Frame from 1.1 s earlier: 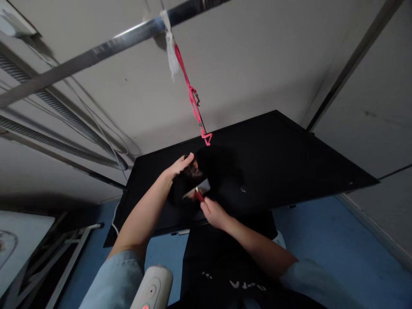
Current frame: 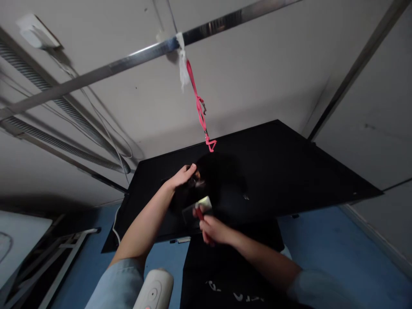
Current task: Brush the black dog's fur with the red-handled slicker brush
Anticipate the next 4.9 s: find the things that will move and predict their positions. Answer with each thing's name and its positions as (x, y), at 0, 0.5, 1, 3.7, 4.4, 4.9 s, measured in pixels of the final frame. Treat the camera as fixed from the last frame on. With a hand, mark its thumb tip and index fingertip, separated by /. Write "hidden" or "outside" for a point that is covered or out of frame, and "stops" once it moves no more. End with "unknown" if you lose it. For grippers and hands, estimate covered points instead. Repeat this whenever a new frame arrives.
red-handled slicker brush: (199, 213) (200, 205) (203, 199) (197, 204) (192, 190) (202, 216)
fluffy black dog: (211, 180) (213, 178) (212, 177) (195, 177) (198, 175) (196, 181)
left hand: (197, 162)/(197, 177) (201, 162)/(200, 177) (198, 158)/(196, 171) (164, 159)/(169, 168) (178, 168)/(174, 164) (174, 169)/(172, 165)
right hand: (200, 224)/(201, 230) (203, 213)/(203, 220) (208, 207)/(209, 213) (196, 208)/(201, 216) (196, 196)/(198, 201) (201, 214)/(203, 220)

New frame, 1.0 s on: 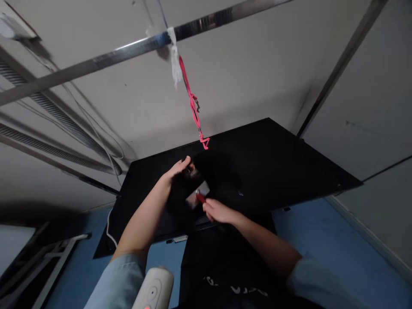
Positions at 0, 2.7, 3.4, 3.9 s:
red-handled slicker brush: (200, 197) (193, 203) (189, 189) (199, 214)
fluffy black dog: (209, 174) (191, 176) (193, 173) (193, 179)
left hand: (194, 156)/(192, 169) (159, 159)/(164, 167) (173, 167)/(169, 163) (169, 168)/(167, 164)
right hand: (205, 204)/(206, 211) (193, 207)/(198, 214) (193, 195)/(194, 199) (198, 212)/(200, 218)

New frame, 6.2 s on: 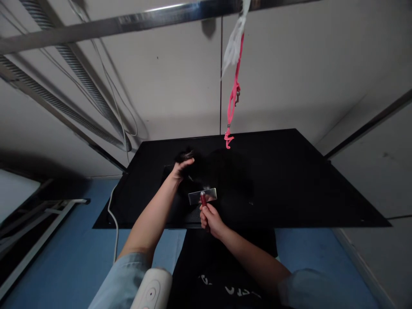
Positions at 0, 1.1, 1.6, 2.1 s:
red-handled slicker brush: (203, 199) (202, 215) (192, 201) (203, 190)
right hand: (201, 205)/(201, 208) (196, 210)/(197, 216) (193, 209)/(193, 214) (200, 205)/(200, 209)

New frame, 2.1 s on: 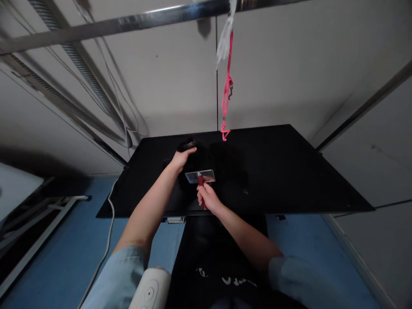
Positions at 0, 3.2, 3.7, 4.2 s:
red-handled slicker brush: (201, 180) (196, 199) (204, 201) (197, 180)
fluffy black dog: (210, 164) (201, 172) hidden hidden
left hand: (196, 151)/(194, 147) (169, 153)/(171, 154) unknown
right hand: (197, 194)/(197, 198) (194, 202)/(194, 206) (202, 198)/(201, 205) (200, 188)/(200, 193)

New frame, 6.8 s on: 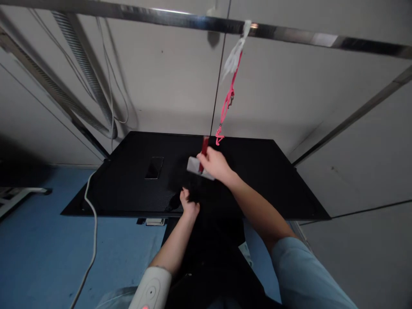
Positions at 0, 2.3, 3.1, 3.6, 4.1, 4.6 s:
red-handled slicker brush: (202, 164) (238, 194) (207, 172) (198, 182) (202, 183) (220, 203)
fluffy black dog: hidden (199, 175) (212, 149) (214, 150) (215, 144) (253, 153)
right hand: (199, 158)/(203, 161) (239, 192)/(240, 192) (205, 184)/(200, 181) (189, 191)/(186, 189) (201, 187)/(198, 186) (220, 213)/(217, 211)

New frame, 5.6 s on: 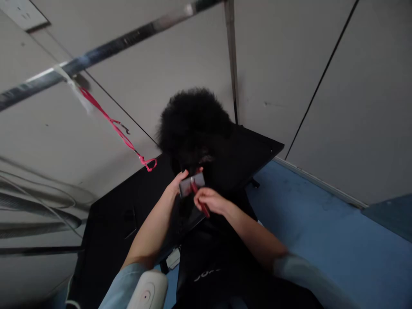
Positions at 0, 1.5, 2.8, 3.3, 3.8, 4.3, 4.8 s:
red-handled slicker brush: (194, 186) (201, 214) (196, 162) (211, 198) (205, 206) (195, 222) (198, 217)
fluffy black dog: (194, 136) (200, 127) (155, 161) (149, 150) (141, 136) (130, 117) (137, 123)
left hand: (188, 170)/(198, 169) (181, 165)/(183, 178) (166, 198)/(167, 194) unknown
right hand: (200, 201)/(200, 201) (206, 221)/(198, 222) (177, 165)/(175, 168) (203, 212)/(203, 214) (210, 220)/(203, 221) (200, 231)/(189, 232) (201, 233)/(191, 235)

